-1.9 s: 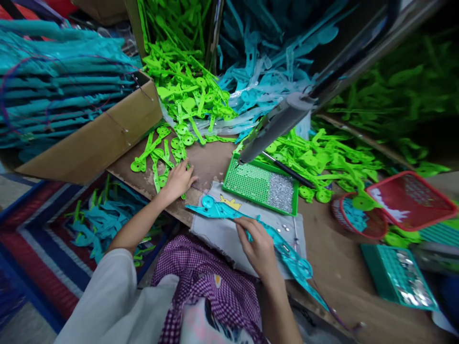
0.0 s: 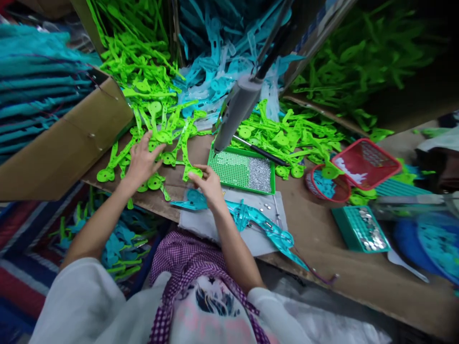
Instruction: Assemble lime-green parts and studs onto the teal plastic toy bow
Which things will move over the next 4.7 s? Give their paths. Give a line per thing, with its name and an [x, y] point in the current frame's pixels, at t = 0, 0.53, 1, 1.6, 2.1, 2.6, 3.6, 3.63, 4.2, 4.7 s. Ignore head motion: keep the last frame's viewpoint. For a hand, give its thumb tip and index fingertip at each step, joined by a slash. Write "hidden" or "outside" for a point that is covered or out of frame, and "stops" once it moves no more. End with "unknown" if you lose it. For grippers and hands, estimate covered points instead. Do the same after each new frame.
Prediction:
teal plastic toy bow: [242, 214] [242, 214] [242, 214] [231, 214] [242, 213] [251, 220] [252, 220] [252, 220] [235, 214] [235, 214]
lime-green plastic bow arm: [186, 161] [203, 171] [201, 179] [188, 183] [194, 185] stops
thin dark bow string: [321, 278] [321, 278] hidden hidden [328, 282] [180, 193] hidden hidden hidden hidden
left hand: [163, 158]/[166, 146] [181, 185]/[181, 187] [184, 220]/[189, 216] [180, 208]/[176, 197] [186, 176]/[184, 172] [175, 189]/[173, 183] [193, 218]/[194, 215] [194, 217]/[193, 214] [191, 198]/[186, 194] [194, 190]/[197, 182]
right hand: [184, 169]/[189, 164] [208, 187]/[205, 172] [203, 195]/[199, 184] [199, 200]/[192, 189] [247, 219]/[246, 210] [259, 225]/[255, 218] [198, 216]/[198, 218] [199, 215]/[197, 218] [192, 197]/[196, 202] [194, 167]/[196, 172]

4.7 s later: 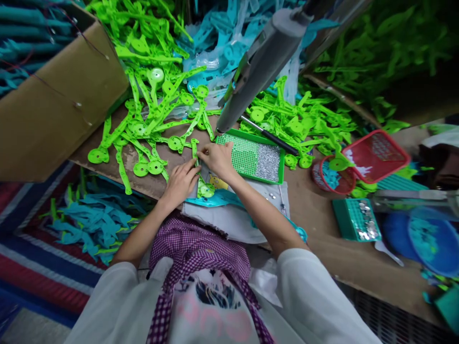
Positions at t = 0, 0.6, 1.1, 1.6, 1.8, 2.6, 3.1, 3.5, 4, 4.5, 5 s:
lime-green plastic bow arm: [199, 174] [199, 175] [199, 173] [199, 173] [200, 174] [198, 172] [196, 160] stops
left hand: [198, 176]/[201, 168] [198, 176]/[200, 170] [198, 176]/[200, 171] [198, 176]/[201, 171] [198, 176]/[201, 171] [189, 159]/[194, 152] [190, 156]/[197, 156] [197, 153]/[198, 151] stops
right hand: [199, 150]/[200, 156] [196, 153]/[201, 155] [197, 154]/[200, 156] [198, 155]/[200, 153] [199, 152]/[199, 152] [198, 155]/[198, 157] [199, 169]/[191, 160] stops

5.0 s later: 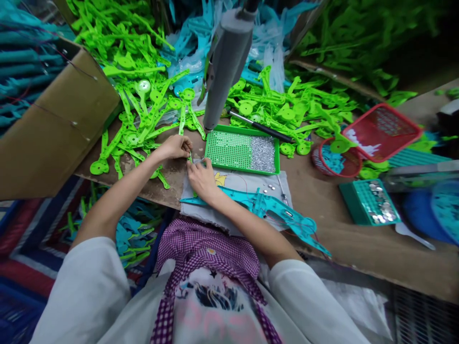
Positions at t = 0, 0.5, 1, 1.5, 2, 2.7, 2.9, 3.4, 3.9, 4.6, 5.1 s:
lime-green plastic bow arm: [190, 159] [190, 159] [194, 174] stops
right hand: [192, 170]/[187, 162] [192, 170]/[187, 166] [197, 170]/[194, 165] [207, 164]/[203, 165] [199, 172]/[198, 172] [197, 172]/[195, 174] [197, 174]/[196, 175] [200, 172]/[198, 173] [197, 173]/[196, 175] [194, 172]/[194, 172] [196, 174]/[193, 165]

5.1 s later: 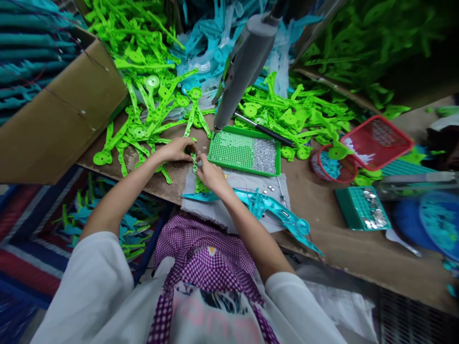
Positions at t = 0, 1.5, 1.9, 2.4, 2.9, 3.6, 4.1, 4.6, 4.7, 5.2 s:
thin dark bow string: hidden hidden hidden [243, 180] [243, 179] [243, 180] [243, 181] [243, 182] [243, 182] [202, 178]
left hand: [193, 160]/[196, 154] [193, 160]/[195, 153] [194, 158]/[196, 154] [195, 174]/[199, 169] [195, 172]/[199, 169] [196, 172]/[198, 172] [197, 174]/[199, 171] [197, 174]/[198, 172] [196, 174]/[198, 172] [199, 177]/[197, 172]
right hand: [200, 170]/[196, 161] [199, 177]/[195, 175] [199, 178]/[195, 178] [203, 174]/[198, 171] [203, 174]/[196, 172] [201, 176]/[197, 176] [205, 187]/[198, 182] [211, 187]/[205, 186] stops

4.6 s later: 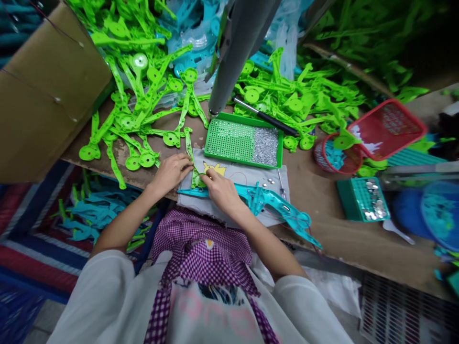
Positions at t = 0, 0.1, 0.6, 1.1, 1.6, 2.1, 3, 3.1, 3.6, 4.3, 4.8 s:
lime-green plastic bow arm: [193, 164] [193, 164] [192, 163] [192, 162] [193, 161] [199, 177] [193, 155] stops
thin dark bow string: [241, 176] [242, 176] [198, 172] [199, 173] [204, 174] [214, 171] [218, 177] [219, 177] [229, 182] [229, 182] [326, 162]
left hand: [192, 168]/[194, 165] [192, 168]/[194, 166] [195, 171]/[193, 166] [194, 170]/[191, 167] [195, 171]/[193, 166] [219, 153]/[220, 149] [207, 183]/[214, 184] [207, 183]/[215, 185] [208, 183]/[214, 185] [208, 182]/[213, 185] [217, 185]/[225, 182]
right hand: [208, 182]/[201, 181] [208, 183]/[201, 181] [209, 183]/[201, 178] [214, 187]/[203, 179] [218, 189]/[212, 187] [219, 189]/[213, 185] [225, 181]/[222, 182] [224, 180]/[222, 182] [243, 183]/[241, 189] [238, 182]/[239, 188] [338, 160]/[318, 156]

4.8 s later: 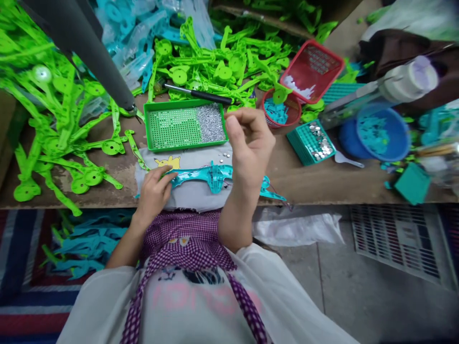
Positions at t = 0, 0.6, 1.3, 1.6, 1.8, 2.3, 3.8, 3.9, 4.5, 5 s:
thin dark bow string: [228, 129] [227, 180] [233, 176] [229, 176] [230, 176] [234, 173] [248, 138] [245, 127] [172, 182] [174, 187]
left hand: [171, 180]/[179, 175] [181, 181]/[189, 177] [179, 181]/[188, 178] [197, 175]/[202, 170] [207, 171]/[211, 171] [210, 173]/[211, 175] [185, 183]/[183, 184] [183, 184]/[183, 184] [165, 193]/[162, 180] [173, 203]/[175, 191]
right hand: [232, 124]/[224, 125] [225, 188]/[226, 181] [236, 175]/[237, 176] [232, 177]/[234, 178] [232, 176]/[234, 177] [239, 172]/[241, 174] [258, 138]/[251, 132] [256, 123]/[248, 116] [176, 186]/[171, 183] [175, 187]/[173, 186]

